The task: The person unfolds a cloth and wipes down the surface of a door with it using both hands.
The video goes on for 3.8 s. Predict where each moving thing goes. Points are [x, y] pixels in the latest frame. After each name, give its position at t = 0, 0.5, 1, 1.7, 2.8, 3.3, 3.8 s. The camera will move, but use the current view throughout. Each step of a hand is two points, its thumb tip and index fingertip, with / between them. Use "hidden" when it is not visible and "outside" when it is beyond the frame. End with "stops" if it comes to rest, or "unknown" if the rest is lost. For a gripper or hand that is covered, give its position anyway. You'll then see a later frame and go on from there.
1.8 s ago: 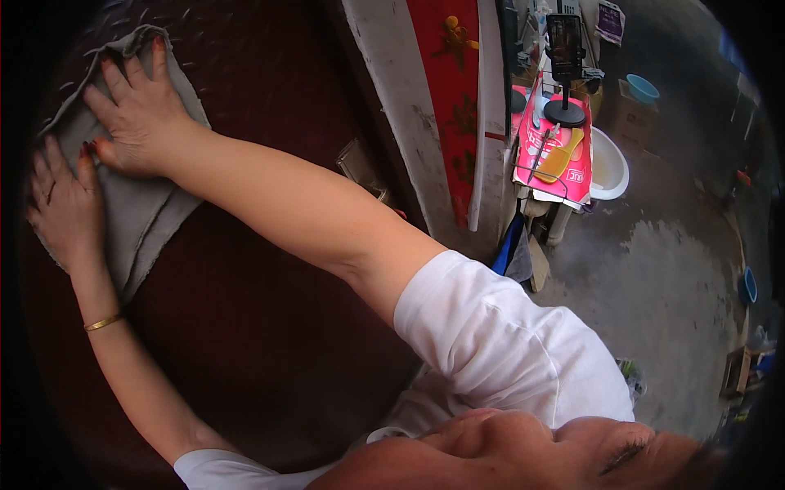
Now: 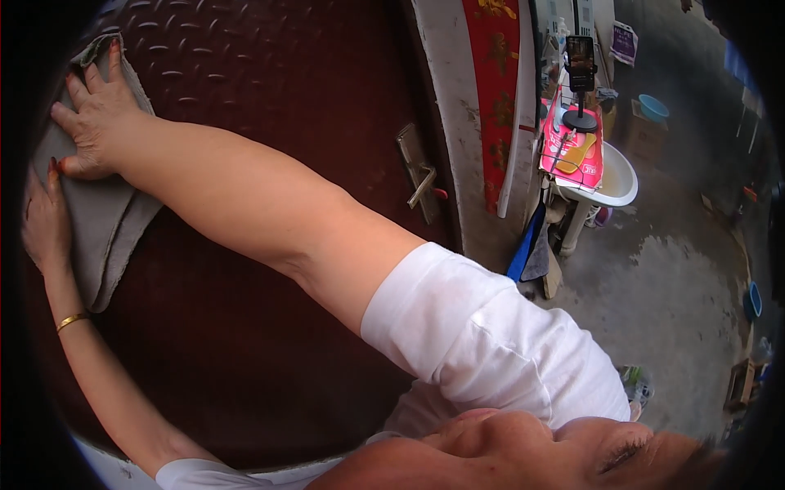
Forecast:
gray cleaning cloth: [98, 184] [94, 190] [120, 234] [216, 311] [131, 171] [126, 153] [144, 187]

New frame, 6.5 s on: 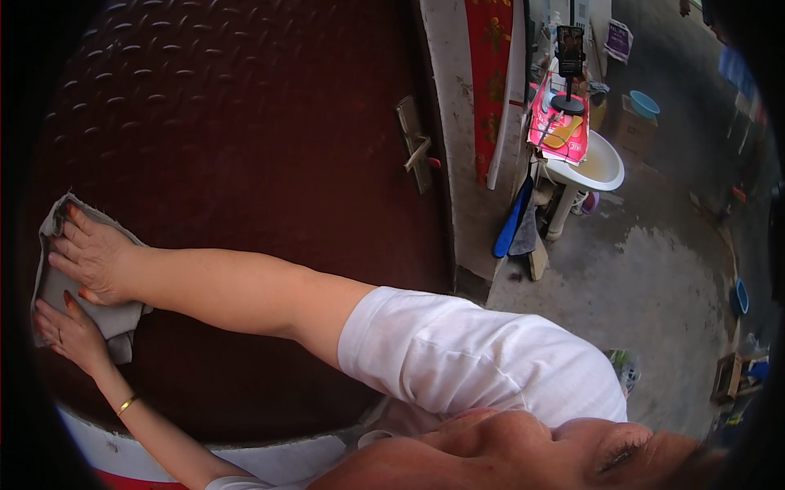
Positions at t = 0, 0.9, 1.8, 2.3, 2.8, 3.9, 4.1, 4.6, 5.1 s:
gray cleaning cloth: [88, 284] [198, 317] [259, 17] outside outside [334, 74] [328, 64] [311, 14] [322, 32]
right hand: [77, 294]/[52, 253] [194, 313]/[162, 305] outside outside outside [341, 49]/[358, 20] [333, 39]/[355, 10] outside [321, 5]/outside

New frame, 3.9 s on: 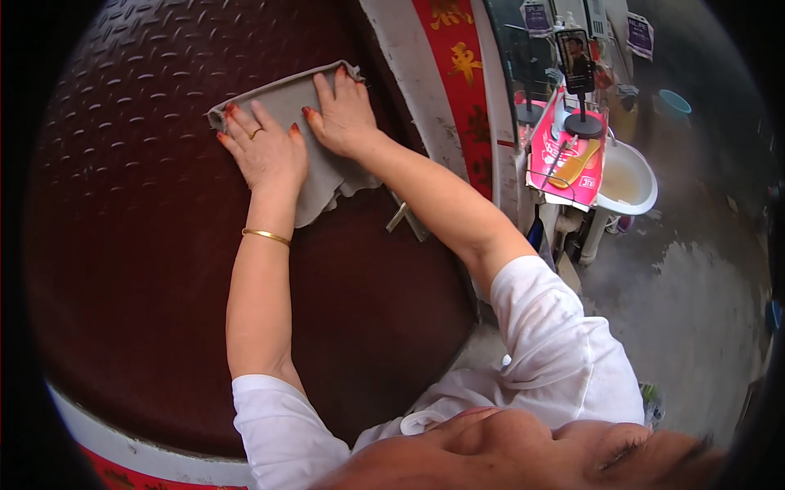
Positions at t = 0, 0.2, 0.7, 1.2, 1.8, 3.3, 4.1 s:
gray cleaning cloth: [302, 141] [295, 130] [269, 79] [281, 98] [311, 162] [148, 178] [164, 195]
left hand: [289, 127]/[250, 102] [278, 115]/[240, 90] [239, 62]/[197, 42] [268, 81]/[245, 47] [303, 164]/[282, 125] [115, 159]/[75, 167] [139, 179]/[94, 168]
right hand: [306, 111]/[322, 73] [296, 102]/[316, 62] [250, 47]/[270, 3] [274, 70]/[288, 26] [309, 141]/[333, 102] [121, 165]/[114, 117] [143, 182]/[140, 130]

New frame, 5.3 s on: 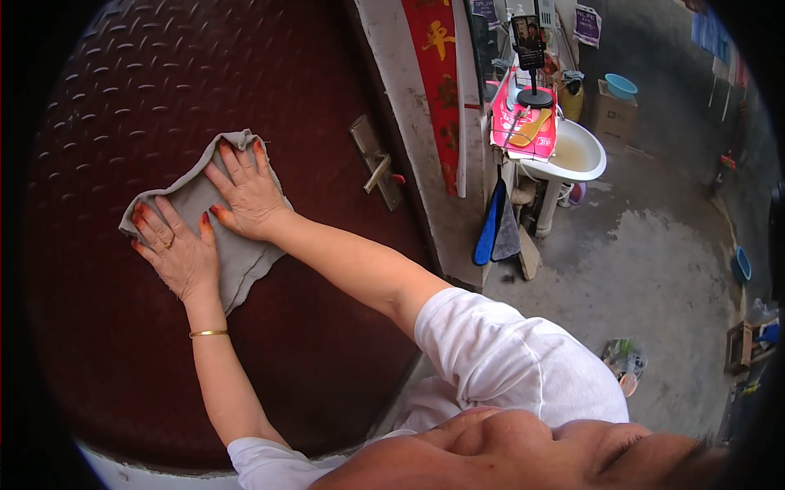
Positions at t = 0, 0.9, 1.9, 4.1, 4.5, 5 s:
gray cleaning cloth: [213, 220] [252, 255] [271, 283] [112, 183] [137, 224] [189, 285]
left hand: [202, 211]/[157, 193] [245, 259]/[208, 241] [263, 290]/[227, 285] unknown
right hand: [214, 213]/[207, 163] [264, 258]/[254, 221] [287, 288]/[271, 262] [86, 173]/[82, 114] [123, 227]/[111, 171] [190, 288]/[165, 249]

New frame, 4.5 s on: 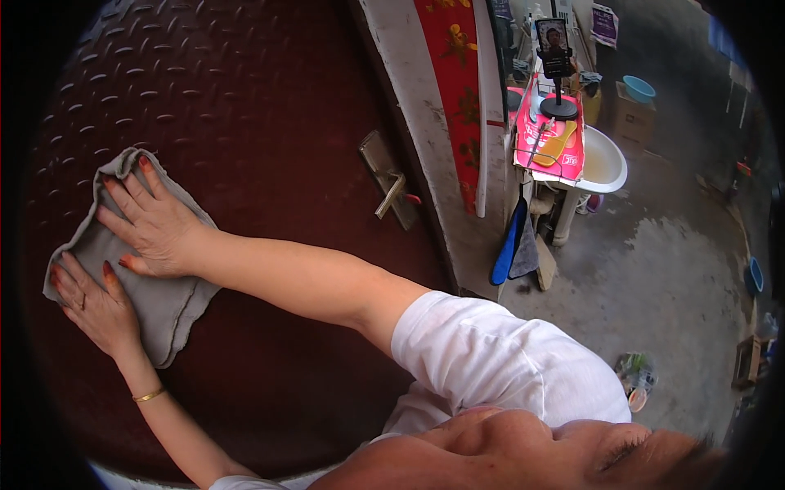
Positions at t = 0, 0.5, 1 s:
gray cleaning cloth: [135, 262] [195, 319] [240, 351]
left hand: [102, 263]/[64, 250] [176, 326]/[133, 323] [231, 358]/[193, 365]
right hand: [122, 265]/[102, 210] [196, 320]/[167, 284] [249, 351]/[220, 329]

